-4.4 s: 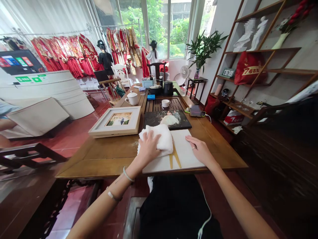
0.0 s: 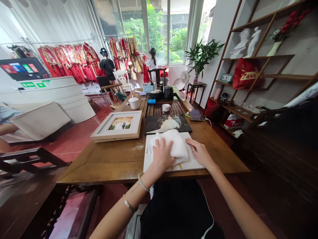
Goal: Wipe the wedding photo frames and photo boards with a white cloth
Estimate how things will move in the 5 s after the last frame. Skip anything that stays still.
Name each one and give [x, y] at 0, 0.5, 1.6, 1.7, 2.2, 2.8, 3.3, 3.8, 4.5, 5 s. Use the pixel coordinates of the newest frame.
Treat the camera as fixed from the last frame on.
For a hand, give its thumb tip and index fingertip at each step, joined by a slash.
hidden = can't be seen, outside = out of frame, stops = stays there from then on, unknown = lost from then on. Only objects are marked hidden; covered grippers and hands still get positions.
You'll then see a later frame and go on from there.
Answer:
white cloth: [172, 147] [175, 156] [187, 164] [184, 166] [176, 145] [182, 149] [183, 147] [167, 137] [157, 153] [156, 140]
left hand: [172, 157]/[172, 143] [174, 166]/[177, 149] [189, 178]/[188, 161] [185, 181]/[187, 163] [175, 152]/[177, 141] [182, 160]/[183, 149] [186, 157]/[184, 147] [166, 144]/[169, 135] [153, 165]/[160, 149] [156, 149]/[159, 138]

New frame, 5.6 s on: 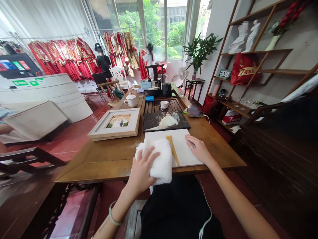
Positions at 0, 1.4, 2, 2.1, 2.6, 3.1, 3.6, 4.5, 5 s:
white cloth: [156, 160] [170, 137] [174, 153] [173, 147] [176, 138] [185, 163] [176, 139] [170, 154] [156, 141]
left hand: [150, 174]/[159, 156] [171, 145]/[172, 134] [173, 166]/[174, 149] [174, 158]/[174, 143] [179, 147]/[177, 137] [188, 180]/[188, 159] [172, 144]/[180, 138] [166, 166]/[174, 149] [155, 150]/[159, 137]

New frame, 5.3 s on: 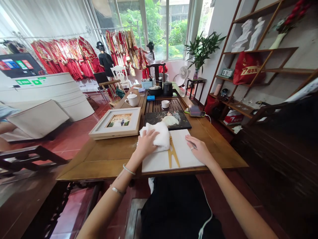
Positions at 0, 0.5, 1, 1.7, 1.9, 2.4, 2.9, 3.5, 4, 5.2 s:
white cloth: [156, 136] [154, 161] [152, 138] [155, 161] [157, 150] [159, 137] [165, 160] [170, 135] [177, 148] [186, 160]
left hand: [155, 145]/[159, 134] [146, 176]/[157, 156] [152, 147]/[154, 135] [147, 177]/[157, 156] [153, 160]/[159, 145] [159, 144]/[161, 135] [161, 176]/[168, 156] [169, 141]/[171, 132] [178, 162]/[178, 147] [191, 175]/[186, 156]

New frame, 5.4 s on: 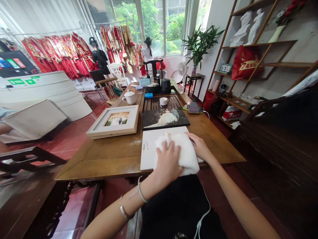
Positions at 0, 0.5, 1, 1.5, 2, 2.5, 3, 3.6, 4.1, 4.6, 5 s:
white cloth: [179, 153] [177, 132] [176, 149] [169, 143] [162, 144] [150, 149] [150, 136] [154, 159] [158, 135] [163, 151] [165, 157]
left hand: [180, 165]/[179, 149] [174, 138]/[180, 130] [174, 162]/[178, 149] [166, 152]/[170, 140] [158, 155]/[163, 143] [145, 159]/[151, 146] [149, 143]/[151, 135] [149, 172]/[156, 156] [159, 142]/[160, 133] [161, 164]/[164, 148] [163, 169]/[166, 152]

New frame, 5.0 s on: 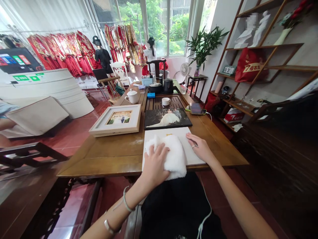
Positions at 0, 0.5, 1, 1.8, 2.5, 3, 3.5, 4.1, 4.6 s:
white cloth: [167, 157] [172, 136] [178, 154] [178, 134] [193, 163] [181, 136] [179, 143] [161, 147] [155, 141]
left hand: [164, 169]/[168, 152] [172, 143]/[172, 134] [176, 169]/[178, 151] [180, 141]/[179, 131] [194, 180]/[194, 161] [177, 143]/[183, 135] [176, 153]/[181, 142] [156, 157]/[163, 145] [153, 152]/[157, 140]

